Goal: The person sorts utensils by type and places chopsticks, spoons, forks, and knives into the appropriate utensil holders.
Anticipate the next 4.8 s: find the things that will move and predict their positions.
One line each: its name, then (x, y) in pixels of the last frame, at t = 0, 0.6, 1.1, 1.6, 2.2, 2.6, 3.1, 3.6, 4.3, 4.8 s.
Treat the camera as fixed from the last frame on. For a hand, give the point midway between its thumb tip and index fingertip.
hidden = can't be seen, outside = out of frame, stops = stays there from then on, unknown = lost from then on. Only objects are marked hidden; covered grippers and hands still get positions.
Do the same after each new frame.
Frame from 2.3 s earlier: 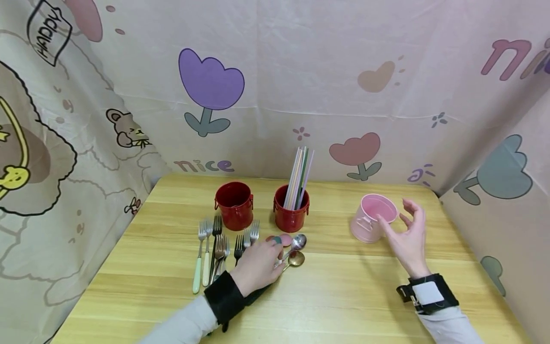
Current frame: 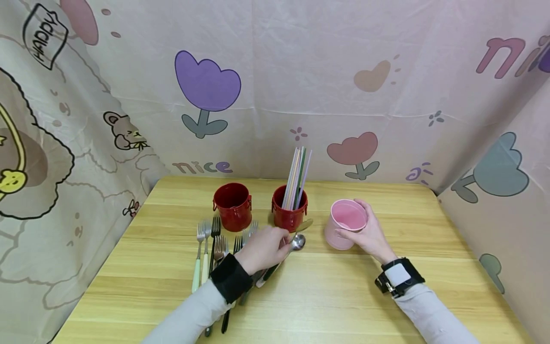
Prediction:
gold spoon with dark green handle: (294, 236) (315, 194) (329, 188) (339, 186) (346, 204) (357, 207) stops
left hand: (285, 248) (312, 200) (327, 194) (338, 191) (342, 207) (325, 209) (304, 220) (282, 245) (278, 261) (278, 261)

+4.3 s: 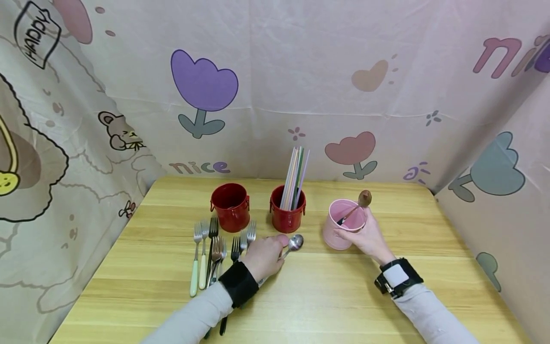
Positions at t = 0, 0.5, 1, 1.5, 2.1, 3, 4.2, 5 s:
silver spoon with white handle: (288, 251) (287, 254) (289, 255) (292, 254) (298, 231) (334, 187) (358, 192) (354, 209)
left hand: (276, 261) (276, 262) (278, 261) (280, 258) (288, 238) (327, 197) (354, 198) (339, 200)

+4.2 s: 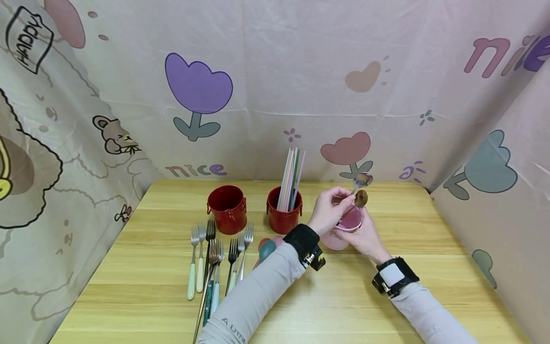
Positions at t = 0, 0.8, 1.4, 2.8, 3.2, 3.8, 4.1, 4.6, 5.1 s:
silver spoon with white handle: (354, 192) (350, 208) stops
teal plastic spoon: (266, 251) (266, 251) hidden (266, 257) (265, 257) (264, 259) (265, 259) (271, 257) (285, 246)
left hand: (350, 198) (335, 200) (321, 224) (262, 260) (262, 259) (259, 260) (260, 260) (266, 254) (287, 243)

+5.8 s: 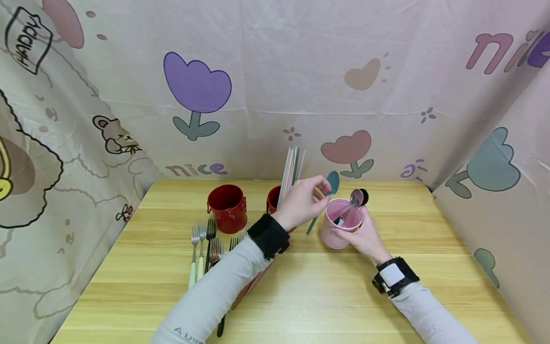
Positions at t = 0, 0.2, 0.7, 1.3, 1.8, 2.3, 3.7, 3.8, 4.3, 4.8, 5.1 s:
teal plastic spoon: (324, 200) (332, 185) (344, 185) (350, 209) stops
left hand: (326, 197) (333, 183) (344, 187) (334, 199) (316, 204) (295, 213) (266, 257) (265, 258) (263, 260) (262, 265) (258, 268)

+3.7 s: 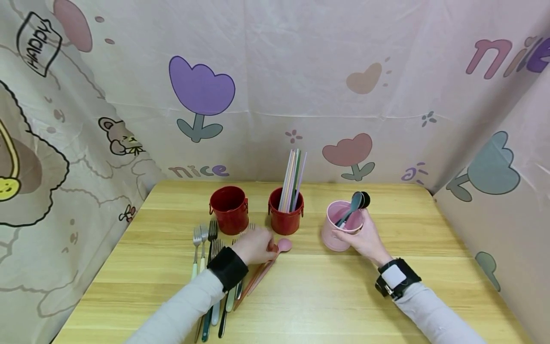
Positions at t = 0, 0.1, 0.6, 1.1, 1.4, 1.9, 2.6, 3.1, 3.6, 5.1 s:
orange plastic spoon: (266, 260) (266, 260) (267, 260) (266, 260) (264, 261) (267, 260) (284, 244) (307, 223) (333, 189) (347, 205)
left hand: (267, 258) (266, 259) (265, 261) (263, 266) (260, 269) (261, 268) (281, 248) (307, 223) (334, 189) (319, 207)

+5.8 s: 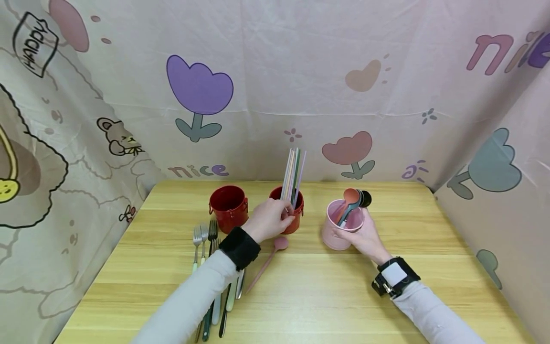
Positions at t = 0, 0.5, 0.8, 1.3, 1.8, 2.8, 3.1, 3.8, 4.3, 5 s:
pink plastic spoon: (272, 255) (272, 255) (272, 255) (272, 256) (273, 255) (276, 252) (278, 248) (294, 227) (318, 201) (340, 175)
left hand: (288, 219) (274, 230) (271, 242) (267, 256) (267, 262) (266, 259) (268, 256) (288, 233) (314, 206) (339, 179)

